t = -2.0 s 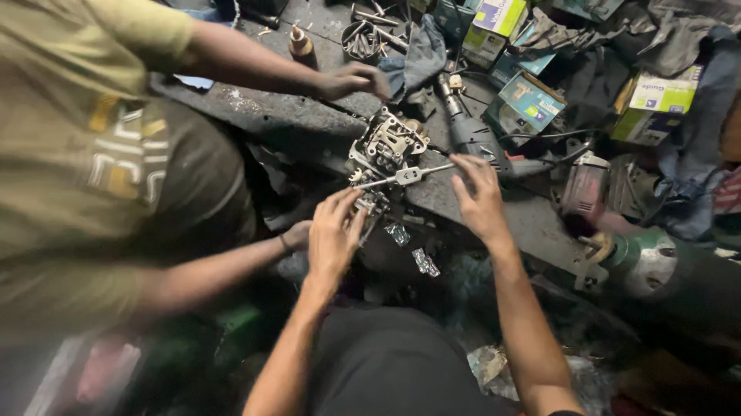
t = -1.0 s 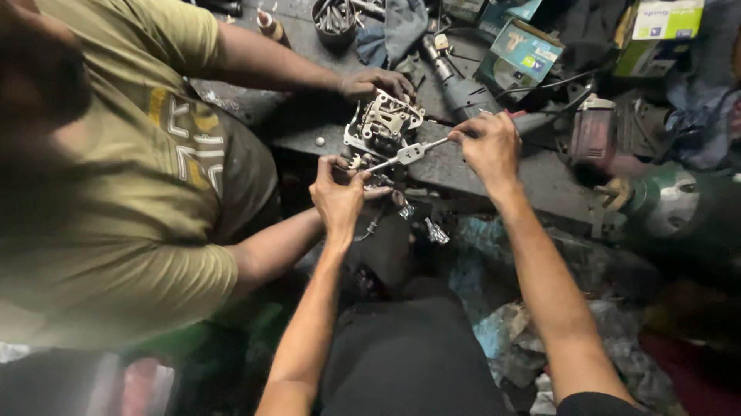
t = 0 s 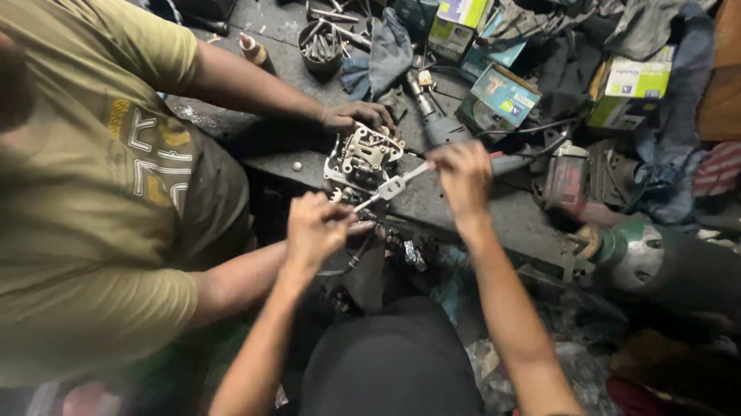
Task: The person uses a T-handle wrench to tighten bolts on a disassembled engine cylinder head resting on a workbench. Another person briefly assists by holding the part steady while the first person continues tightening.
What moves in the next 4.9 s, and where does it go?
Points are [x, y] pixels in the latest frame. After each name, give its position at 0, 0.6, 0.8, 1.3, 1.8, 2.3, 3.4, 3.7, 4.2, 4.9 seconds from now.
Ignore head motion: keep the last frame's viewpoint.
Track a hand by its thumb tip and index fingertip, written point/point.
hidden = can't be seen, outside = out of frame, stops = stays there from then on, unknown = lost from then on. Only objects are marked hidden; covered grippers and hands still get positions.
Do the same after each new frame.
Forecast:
left hand: [357, 216]/[349, 211] [340, 159]/[357, 144] [347, 155]/[354, 139] [403, 161]/[422, 144] [339, 250]/[345, 228] [345, 153]/[356, 143] [357, 138]/[366, 126] [394, 130]/[416, 112] [364, 224]/[358, 208] [353, 154]/[352, 147]
right hand: [428, 162]/[428, 159] [422, 224]/[423, 222] [428, 235]/[429, 233] [353, 244]/[352, 245] [416, 153]/[422, 158] [414, 238]/[418, 244] [407, 229]/[422, 243] [367, 236]/[379, 249] [421, 151]/[425, 150] [420, 228]/[423, 231]

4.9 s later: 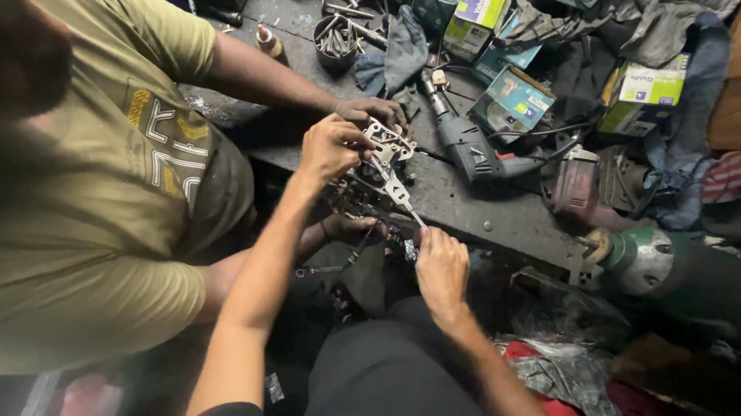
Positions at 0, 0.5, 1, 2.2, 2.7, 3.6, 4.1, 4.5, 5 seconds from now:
silver T-handle tap wrench: [396, 191] [405, 185] [402, 205] [401, 194] [401, 189] [395, 197] [391, 196] [393, 199] [401, 196]
left hand: [367, 155]/[366, 147] [377, 216]/[370, 215] [355, 182]/[361, 175] [398, 188]/[394, 175] [349, 221]/[351, 202] [348, 208]/[353, 197] [342, 214]/[351, 195] [343, 212]/[353, 196] [355, 216]/[358, 200]
right hand: [428, 230]/[431, 233] [440, 157]/[433, 148] [445, 233]/[441, 230] [404, 207]/[401, 209] [443, 162]/[451, 170] [421, 206]/[397, 207] [412, 210]/[392, 205] [410, 207]/[395, 207] [449, 185]/[447, 180]

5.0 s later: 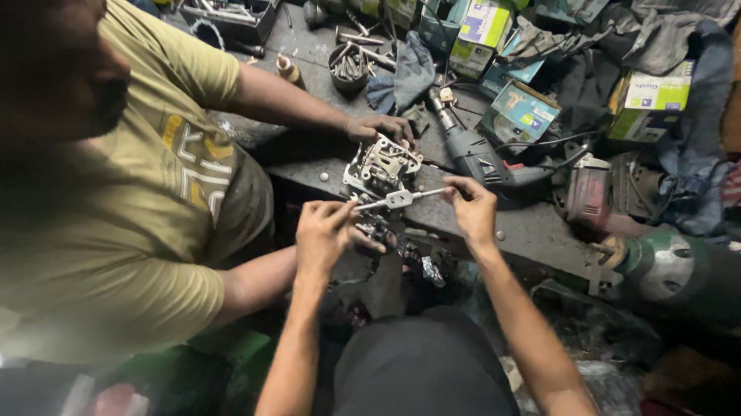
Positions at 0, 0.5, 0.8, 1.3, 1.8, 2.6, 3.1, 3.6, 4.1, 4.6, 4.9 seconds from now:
left hand: [352, 219]/[354, 203] [379, 250]/[375, 233] [450, 240]/[444, 234] [447, 240]/[446, 230] [356, 238]/[361, 222] [347, 209]/[344, 203] [343, 199]/[341, 193] [401, 148]/[410, 139] [402, 207]/[386, 179] [389, 209]/[390, 191] [382, 207]/[393, 187]
right hand: [447, 187]/[446, 182] [427, 156]/[423, 150] [375, 158]/[366, 152] [374, 169]/[372, 158] [429, 161]/[436, 161] [444, 193]/[450, 190] [445, 212]/[449, 224] [384, 244]/[372, 253] [409, 205]/[409, 175] [397, 211]/[409, 188] [393, 208]/[415, 191]

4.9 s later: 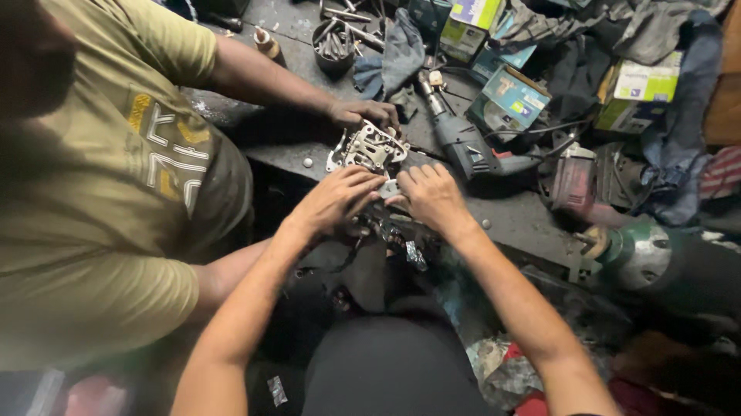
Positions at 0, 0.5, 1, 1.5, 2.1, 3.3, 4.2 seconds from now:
silver T-handle tap wrench: [389, 188] [392, 185] [384, 190] [378, 195] [398, 201] [392, 187] [395, 188]
left hand: [372, 200]/[383, 180] [377, 191]/[382, 175] [387, 184]/[410, 200] [361, 189]/[386, 172] [392, 238]/[392, 229] [355, 139]/[353, 139] [451, 147]/[440, 140]
right hand: [384, 201]/[406, 184] [393, 196]/[407, 181] [381, 191]/[361, 184] [387, 176]/[366, 200] [386, 144]/[393, 153] [437, 176]/[442, 182] [390, 238]/[397, 249]

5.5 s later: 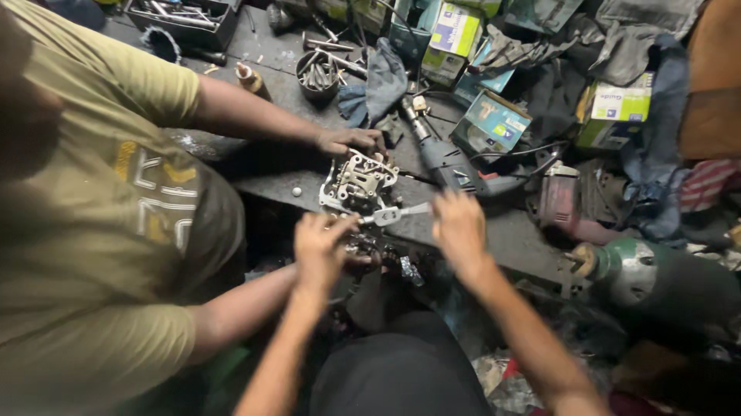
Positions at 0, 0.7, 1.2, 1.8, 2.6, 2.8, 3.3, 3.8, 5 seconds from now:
silver T-handle tap wrench: [388, 215] [379, 212] [383, 209] [375, 204] [385, 209] [379, 205] [387, 201] [375, 212] [375, 212]
left hand: [342, 239]/[359, 213] [384, 171]/[401, 144] [382, 240]/[373, 196] [340, 233]/[375, 194] [381, 204]/[380, 197] [380, 187]/[388, 174] [317, 176]/[318, 165] [329, 234]/[325, 216] [367, 241]/[319, 203]
right hand: [431, 215]/[429, 209] [368, 257]/[366, 263] [393, 212]/[382, 188] [367, 213]/[386, 195] [378, 218]/[400, 204] [373, 211]/[396, 211] [419, 222]/[419, 211] [379, 254]/[376, 241] [387, 222]/[391, 204]

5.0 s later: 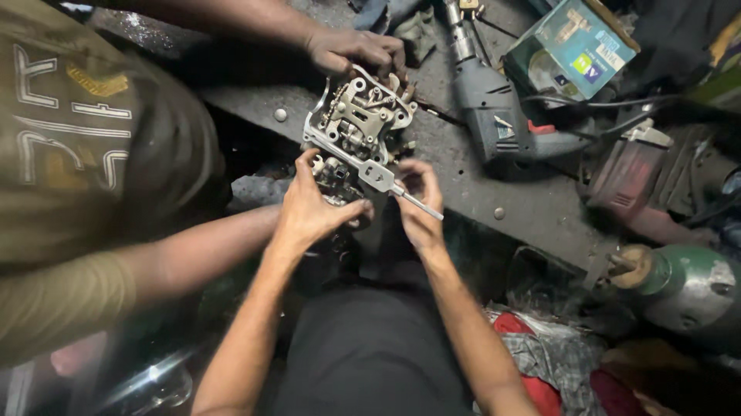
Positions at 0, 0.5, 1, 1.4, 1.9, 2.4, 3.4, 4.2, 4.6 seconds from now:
silver T-handle tap wrench: [375, 176] [374, 174] [362, 110] [363, 89] [370, 117] [385, 126] [358, 102] [352, 103] [363, 121]
metal engine cylinder head: [355, 139] [345, 135] [323, 73] [303, 29] [307, 26] [321, 35] [326, 68] [317, 59] [316, 57]
left hand: [364, 205]/[312, 146] [342, 194]/[318, 150] [340, 173]/[317, 133] [345, 162]/[322, 133] [348, 179]/[326, 136] [355, 177]/[331, 134] [341, 174]/[336, 165] [343, 171]/[333, 152] [353, 173]/[331, 141]
right hand: [392, 182]/[402, 161] [397, 161]/[407, 115] [402, 136]/[408, 99] [390, 137]/[406, 102] [400, 138]/[418, 93] [411, 150]/[425, 98] [401, 149]/[412, 117] [394, 143]/[405, 100] [393, 135]/[397, 85]

